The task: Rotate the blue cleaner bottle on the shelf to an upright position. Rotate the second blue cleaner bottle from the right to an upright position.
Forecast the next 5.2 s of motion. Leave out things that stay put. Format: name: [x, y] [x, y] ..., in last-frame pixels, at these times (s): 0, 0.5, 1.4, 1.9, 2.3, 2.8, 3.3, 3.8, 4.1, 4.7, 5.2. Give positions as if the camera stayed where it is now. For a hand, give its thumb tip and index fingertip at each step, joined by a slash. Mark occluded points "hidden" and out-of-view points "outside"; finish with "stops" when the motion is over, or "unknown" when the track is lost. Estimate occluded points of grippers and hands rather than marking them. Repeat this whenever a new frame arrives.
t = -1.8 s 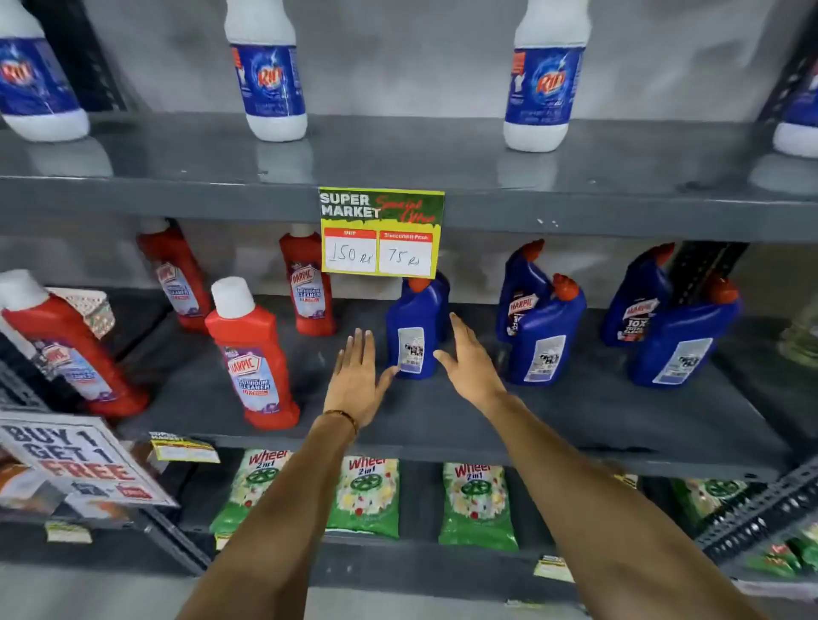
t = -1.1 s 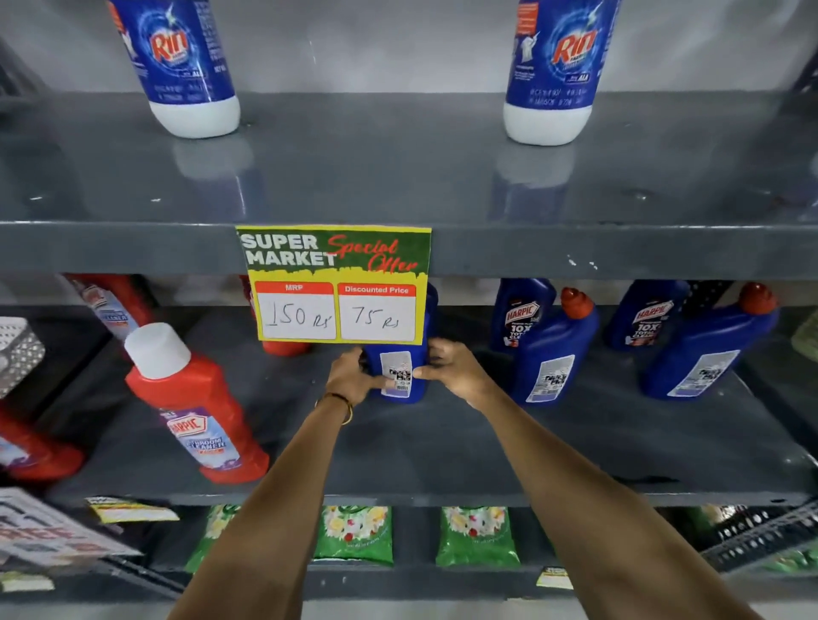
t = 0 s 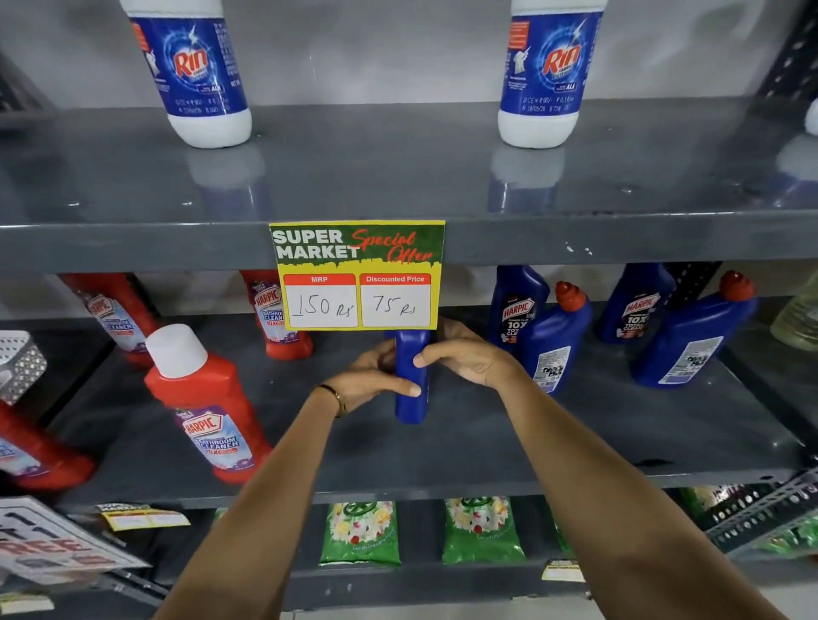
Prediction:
blue Harpic cleaner bottle: [552, 343] [552, 343] [552, 343] [552, 343] [552, 343] [550, 342] [564, 325] [580, 337] [576, 336] [546, 346] [546, 344]
left hand: [417, 396]/[425, 349] [444, 370]/[397, 333] [404, 378]/[380, 359] [450, 413]/[431, 399] [526, 389]/[509, 358] [541, 387]/[520, 352] [569, 363]/[536, 352] [572, 395]/[581, 360] [581, 387]/[569, 360] [564, 387]/[519, 367] [556, 385]/[517, 370]
right hand: [413, 365]/[398, 332] [412, 357]/[418, 324] [422, 373]/[421, 342] [496, 393]/[508, 373] [561, 377]/[577, 361] [557, 376]/[550, 347] [543, 355]/[547, 320] [578, 358]/[558, 327] [579, 353]/[554, 327] [562, 366]/[549, 333] [563, 363]/[549, 331]

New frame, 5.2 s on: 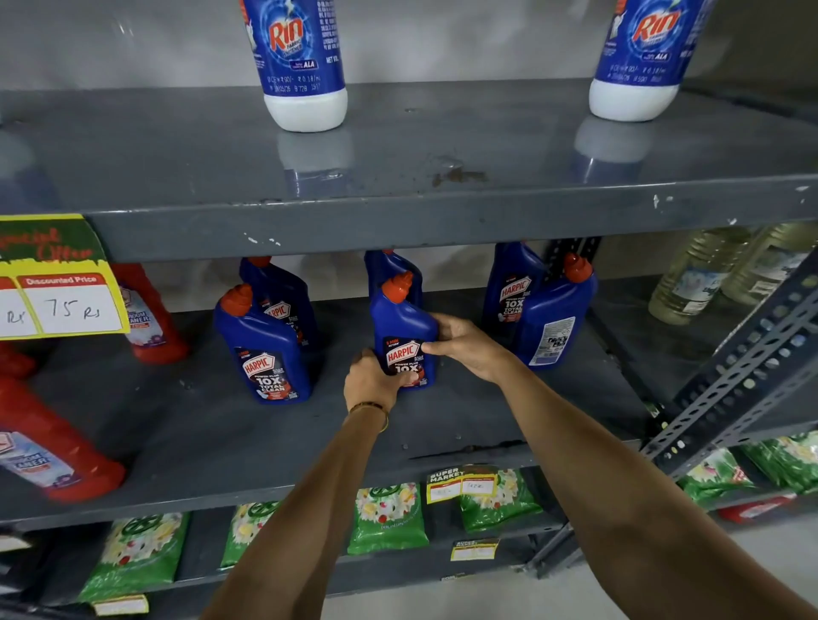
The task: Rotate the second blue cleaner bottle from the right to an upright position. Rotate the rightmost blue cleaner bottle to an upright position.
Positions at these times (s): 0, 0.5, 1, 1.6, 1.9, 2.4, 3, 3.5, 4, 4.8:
blue Harpic cleaner bottle: [555, 316] [555, 316] [555, 316] [550, 318] [550, 311] [559, 328] [550, 309] [539, 316] [542, 320] [535, 319]
left hand: [418, 374]/[385, 361] [438, 397]/[419, 404] [526, 365]/[493, 339] [550, 354]/[523, 324] [549, 347]/[520, 328] [561, 388]/[549, 353] [582, 355]/[524, 330] [533, 356]/[512, 342] [529, 356]/[509, 344] [524, 362]/[507, 354]
right hand: [421, 351]/[415, 320] [494, 359]/[506, 342] [560, 341]/[586, 321] [553, 345]/[559, 321] [547, 338]/[548, 302] [554, 346]/[546, 307] [551, 338]/[553, 312] [555, 336]/[551, 310] [559, 342]/[548, 311] [548, 364]/[545, 351]

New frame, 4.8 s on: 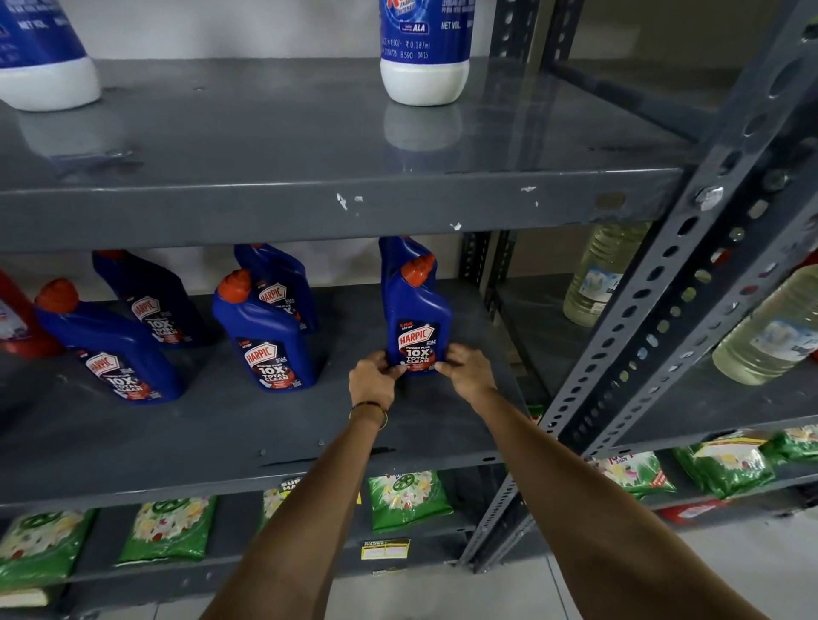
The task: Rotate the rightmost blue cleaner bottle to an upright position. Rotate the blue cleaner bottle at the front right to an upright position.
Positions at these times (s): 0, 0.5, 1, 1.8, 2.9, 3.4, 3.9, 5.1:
blue Harpic cleaner bottle: [263, 335] [263, 335] [263, 335] [263, 335] [263, 335] [266, 335] [260, 349] [243, 403]
blue Harpic cleaner bottle: [418, 320] [423, 351] [430, 383] stops
left hand: [404, 364]/[393, 355] [408, 398]/[396, 388] [415, 434]/[398, 420] [398, 446]/[384, 424] [223, 417]/[218, 401] [260, 394]/[255, 369] [252, 399]/[245, 386] [235, 455]/[227, 435]
right hand: [434, 367]/[437, 352] [440, 398]/[441, 380] [453, 428]/[452, 409] [454, 437]/[456, 409] [311, 425]/[333, 405] [305, 384]/[316, 355] [293, 393]/[304, 370] [275, 449]/[290, 420]

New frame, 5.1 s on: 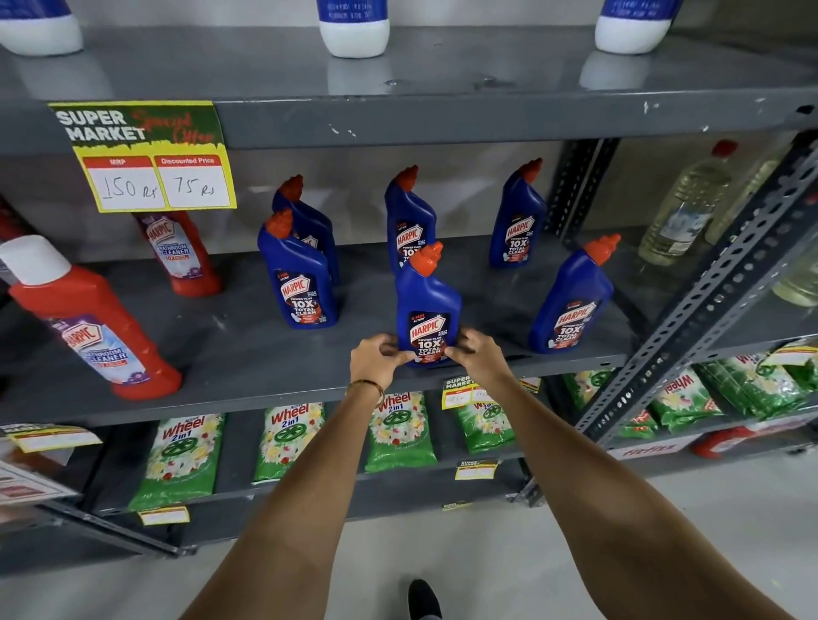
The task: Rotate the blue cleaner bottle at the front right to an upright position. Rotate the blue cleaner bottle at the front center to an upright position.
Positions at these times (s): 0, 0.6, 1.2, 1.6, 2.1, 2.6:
blue Harpic cleaner bottle: [298, 275] [298, 275] [298, 275] [299, 276] [301, 285] [296, 311]
left hand: [417, 355]/[399, 344] [393, 368]/[374, 348] [272, 340]/[256, 329] [287, 311]/[267, 295] [290, 314]/[285, 304] [284, 346]/[276, 333]
right hand: [444, 351]/[447, 333] [449, 363]/[461, 349] [331, 343]/[351, 329] [318, 306]/[332, 287] [320, 313]/[325, 300] [317, 343]/[322, 329]

